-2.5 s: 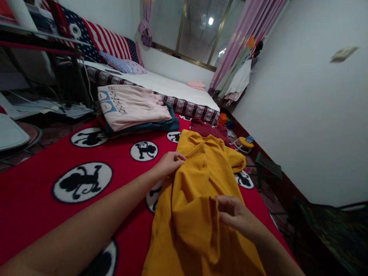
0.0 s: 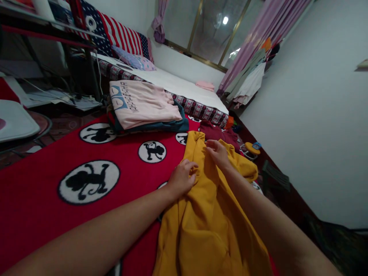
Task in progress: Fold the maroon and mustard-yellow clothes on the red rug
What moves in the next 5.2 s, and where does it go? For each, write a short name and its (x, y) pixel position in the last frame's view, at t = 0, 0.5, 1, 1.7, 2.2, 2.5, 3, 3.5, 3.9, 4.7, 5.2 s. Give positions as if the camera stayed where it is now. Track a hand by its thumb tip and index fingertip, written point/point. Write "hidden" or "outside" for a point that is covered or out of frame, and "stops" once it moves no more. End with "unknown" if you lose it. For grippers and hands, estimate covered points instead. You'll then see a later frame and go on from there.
mustard-yellow sweater: (208, 195) (211, 199) (214, 206) (211, 206) (209, 208) (208, 211) (210, 208) stops
left hand: (193, 174)/(198, 168) (180, 171)/(193, 177) (179, 188)/(191, 190) (193, 211)/(203, 180) (196, 180)/(198, 180) (206, 211)/(198, 198) (206, 184)/(205, 185) (204, 213)/(202, 192) (204, 183)/(206, 184) (203, 192)/(203, 178) (200, 174)/(200, 170)
right hand: (207, 148)/(205, 142) outside/(203, 234) (249, 205)/(245, 194) (207, 193)/(208, 183) (208, 191)/(209, 181) (206, 194)/(207, 186) (224, 189)/(227, 186) (213, 208)/(211, 198) (219, 193)/(219, 185) (217, 215)/(209, 199) (217, 222)/(204, 200)

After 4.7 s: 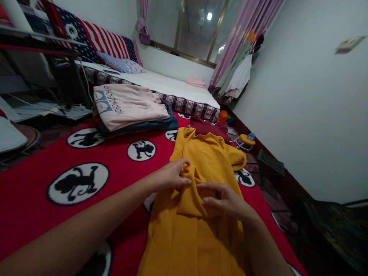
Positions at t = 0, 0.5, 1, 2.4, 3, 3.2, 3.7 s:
left hand: (190, 182)/(191, 170) (186, 166)/(187, 162) (189, 160)/(193, 150) (194, 168)/(197, 145) (181, 174)/(181, 167) (172, 190)/(177, 185) (189, 176)/(189, 174)
right hand: (203, 201)/(196, 188) (201, 207)/(190, 189) (210, 187)/(204, 173) (205, 189)/(193, 180) (185, 197)/(182, 187) (187, 192)/(185, 197) (189, 195)/(192, 199)

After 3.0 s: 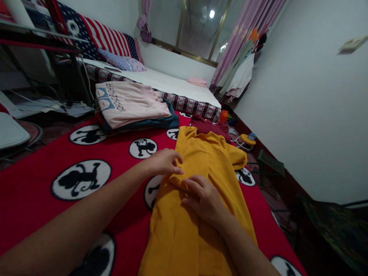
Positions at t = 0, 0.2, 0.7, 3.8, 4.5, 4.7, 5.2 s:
mustard-yellow sweater: (195, 193) (195, 195) (195, 192) (204, 187) (197, 190) (194, 193) (195, 189)
left hand: (183, 172)/(182, 165) (174, 187)/(178, 183) (190, 174)/(190, 172) (192, 176)/(191, 159) (182, 159)/(186, 155) (179, 155)/(183, 146) (184, 138)/(186, 139)
right hand: (186, 195)/(183, 185) (188, 190)/(186, 194) (190, 193)/(193, 197) (244, 137)/(245, 136) (230, 198)/(230, 183) (238, 220)/(235, 202) (235, 221)/(230, 216)

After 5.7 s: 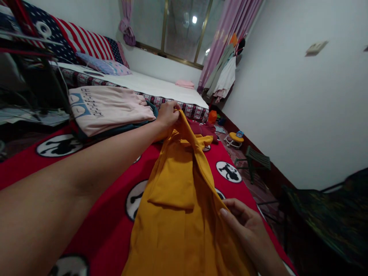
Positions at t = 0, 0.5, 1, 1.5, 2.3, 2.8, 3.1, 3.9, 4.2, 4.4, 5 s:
mustard-yellow sweater: (181, 195) (178, 190) (178, 181) (179, 177) (179, 183) (177, 191) (178, 193) (178, 191) (176, 192) stops
left hand: (176, 112)/(179, 110) (157, 137)/(160, 135) (166, 137)/(163, 132) (166, 144)/(164, 131) (167, 147)/(163, 138) (166, 153)/(170, 144) (162, 161)/(166, 149) (160, 161)/(162, 158) (160, 160)/(163, 158) (158, 157)/(161, 157) (149, 155)/(148, 155)
right hand: (219, 209)/(215, 208) (195, 205)/(192, 202) (207, 140)/(207, 136) (194, 136)/(197, 131) (206, 144)/(207, 141) (187, 166)/(186, 165) (195, 173)/(192, 174) (149, 231)/(145, 226) (147, 226)/(141, 224) (146, 224)/(140, 227) (133, 227)/(130, 231)

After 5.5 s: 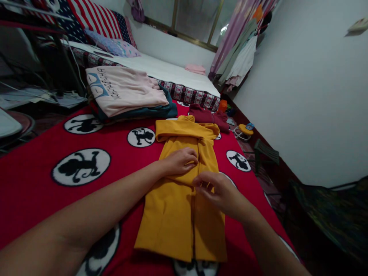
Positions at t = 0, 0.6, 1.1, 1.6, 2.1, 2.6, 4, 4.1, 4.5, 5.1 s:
mustard-yellow sweater: (187, 176) (187, 174) (186, 173) (186, 174) (187, 175) (187, 175) (186, 171) (187, 169) (185, 166) (181, 167)
left hand: (196, 163)/(199, 164) (171, 144)/(171, 143) (162, 138)/(163, 137) (180, 148)/(184, 147) (190, 164)/(195, 153) (186, 141)/(195, 134) (197, 163)/(201, 157) (192, 152)/(197, 147) (187, 145)/(189, 142) (163, 117)/(149, 109)
right hand: (197, 189)/(191, 190) (155, 215)/(154, 211) (143, 211)/(146, 206) (160, 226)/(158, 220) (201, 198)/(193, 197) (205, 231)/(198, 233) (212, 146)/(209, 145) (206, 139)/(205, 138) (198, 129)/(196, 130) (190, 142)/(191, 134)

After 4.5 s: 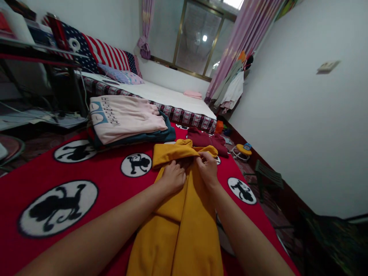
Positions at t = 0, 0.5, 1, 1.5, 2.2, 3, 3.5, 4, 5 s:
mustard-yellow sweater: (183, 199) (179, 200) (185, 206) (185, 209) (185, 208) (185, 205) (185, 200) (182, 207) (182, 215)
left hand: (185, 173)/(187, 169) (160, 144)/(147, 136) (181, 188)/(187, 193) (179, 210)/(190, 180) (178, 192)/(184, 191) (180, 188)/(186, 181) (179, 189)/(185, 175) (178, 186)/(184, 181) (177, 181)/(183, 181)
right hand: (197, 156)/(195, 156) (188, 169)/(189, 160) (221, 163)/(205, 160) (203, 184)/(203, 184) (207, 164)/(207, 162) unknown

